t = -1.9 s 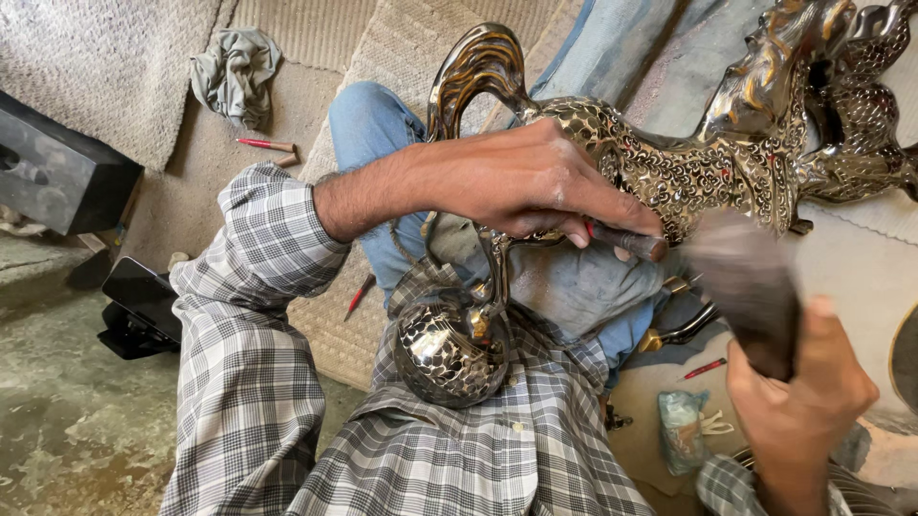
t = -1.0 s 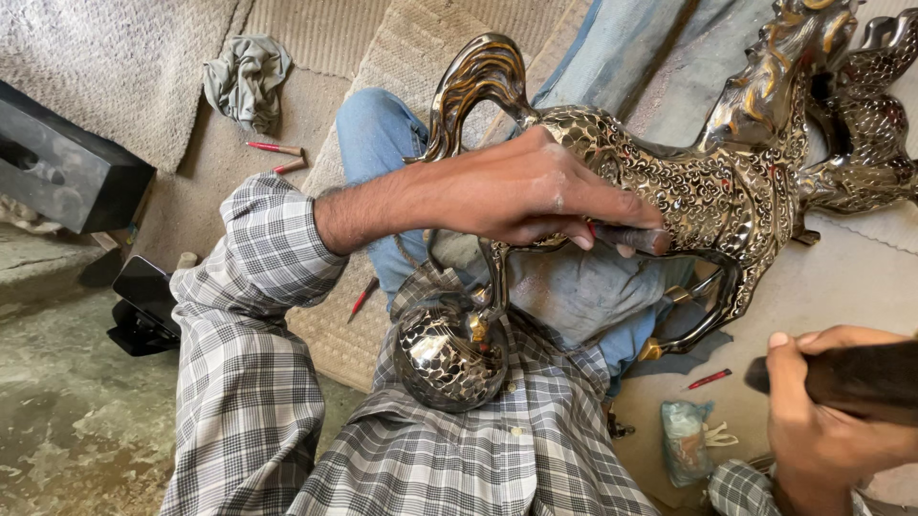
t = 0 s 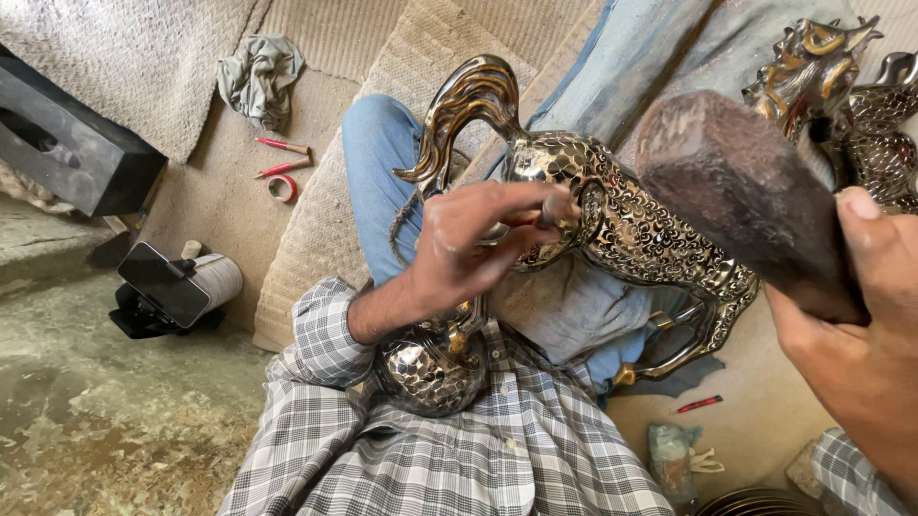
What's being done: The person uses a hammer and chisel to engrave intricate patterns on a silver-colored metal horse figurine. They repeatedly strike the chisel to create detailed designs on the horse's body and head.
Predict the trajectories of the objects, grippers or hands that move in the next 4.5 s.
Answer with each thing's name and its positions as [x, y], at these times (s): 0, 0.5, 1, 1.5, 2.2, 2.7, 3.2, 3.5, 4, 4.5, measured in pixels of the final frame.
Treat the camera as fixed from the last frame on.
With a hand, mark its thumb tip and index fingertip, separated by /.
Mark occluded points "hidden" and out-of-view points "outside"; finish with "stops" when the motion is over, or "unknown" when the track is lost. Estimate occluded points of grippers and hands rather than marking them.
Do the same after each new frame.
dark wooden mallet: [749, 204] [693, 193] [697, 183] [794, 170] [666, 198] [651, 214] [769, 168] [683, 209] [814, 150] [813, 344]
small metal chisel: [548, 214] [547, 204] [537, 205] [548, 211] [543, 214] [553, 212] [563, 210] [564, 210] [567, 210] [559, 192]
engraved metal horse figurine: [645, 234] [648, 241] [648, 241] [648, 241] [648, 241] [622, 238] [618, 224] [615, 246] [629, 230] [618, 238]
left hand: [548, 234]/[558, 194] [550, 231]/[553, 181] [548, 230]/[549, 176] [558, 235]/[561, 196] [553, 234]/[557, 206] [552, 231]/[557, 197] [556, 233]/[564, 195] [550, 234]/[562, 198] [549, 230]/[561, 194] [556, 217]/[570, 168]
right hand: [780, 272]/[857, 199] [799, 264]/[767, 193] [780, 254]/[775, 156] [791, 262]/[788, 196] [756, 269]/[724, 178] [765, 246]/[757, 168] [752, 242]/[729, 214] [760, 239]/[742, 195] [782, 251]/[757, 190] [751, 369]/[790, 324]

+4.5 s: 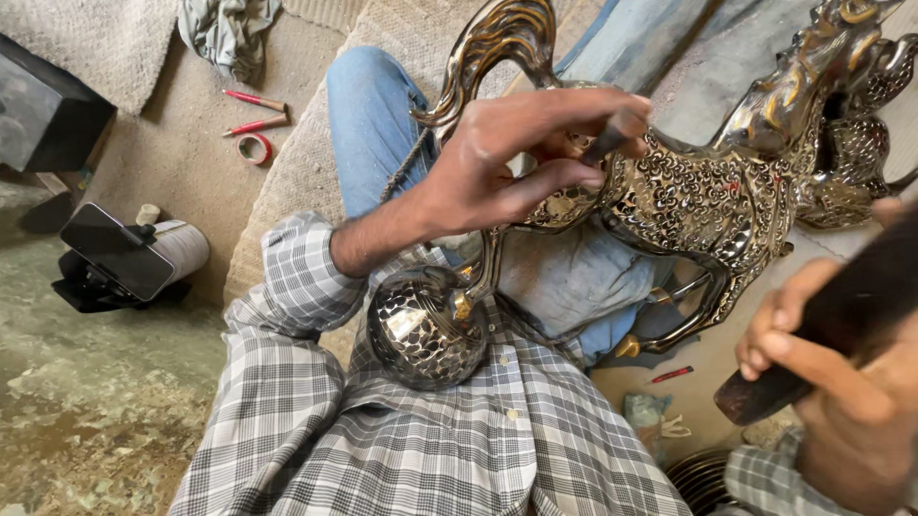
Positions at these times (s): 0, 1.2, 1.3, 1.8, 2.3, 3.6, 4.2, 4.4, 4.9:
dark wooden mallet: [846, 315] [865, 233] [854, 284] [767, 171] [859, 175] [831, 256] [794, 287] [843, 374] [769, 264]
small metal chisel: [607, 140] [630, 158] [634, 164] [635, 165] [641, 171] [673, 204] [667, 229] [669, 236] [682, 201]
engraved metal horse figurine: [674, 193] [657, 193] [665, 198] [665, 198] [665, 198] [712, 216] [736, 226] stops
left hand: [595, 171]/[629, 108] [598, 175]/[632, 135] [603, 180]/[641, 141] [602, 177]/[644, 144] [600, 182]/[644, 148] [635, 203]/[706, 178] [627, 234]/[697, 208] [627, 238]/[697, 211] [642, 224]/[709, 189]
right hand: [778, 341]/[822, 295] [834, 274]/[829, 270] [825, 279]/[823, 272] [807, 248]/[847, 197] [804, 251]/[813, 248] [785, 288]/[880, 293] [748, 316]/[790, 313] [785, 324]/[803, 329] [760, 310]/[833, 292]

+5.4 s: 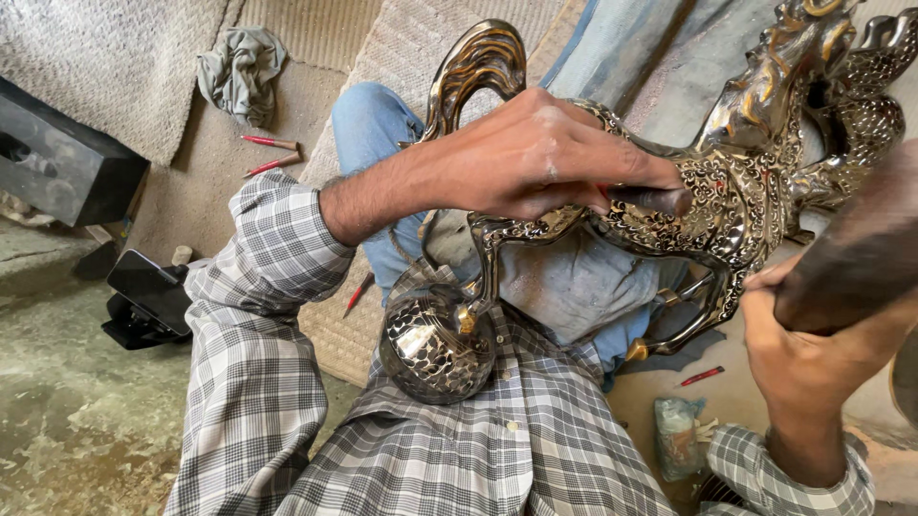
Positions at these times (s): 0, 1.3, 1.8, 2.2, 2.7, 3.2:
dark wooden mallet: [858, 251] [840, 225] [783, 239] [784, 183] [907, 197] [752, 135]
small metal chisel: [650, 198] [657, 200] [652, 201] [546, 129] [560, 156] [573, 171]
engraved metal horse figurine: [681, 205] [662, 204] [668, 206] [647, 192] [657, 200] [657, 200]
left hand: [608, 211]/[680, 168] [615, 204]/[671, 169] [607, 207]/[672, 173] [559, 160]/[560, 96] [561, 186]/[567, 133] [548, 185]/[571, 148]
right hand: [785, 278]/[817, 261] [792, 268]/[843, 226] [791, 262]/[836, 218] [793, 243]/[865, 197] [826, 215]/[839, 148] [811, 217]/[803, 134]

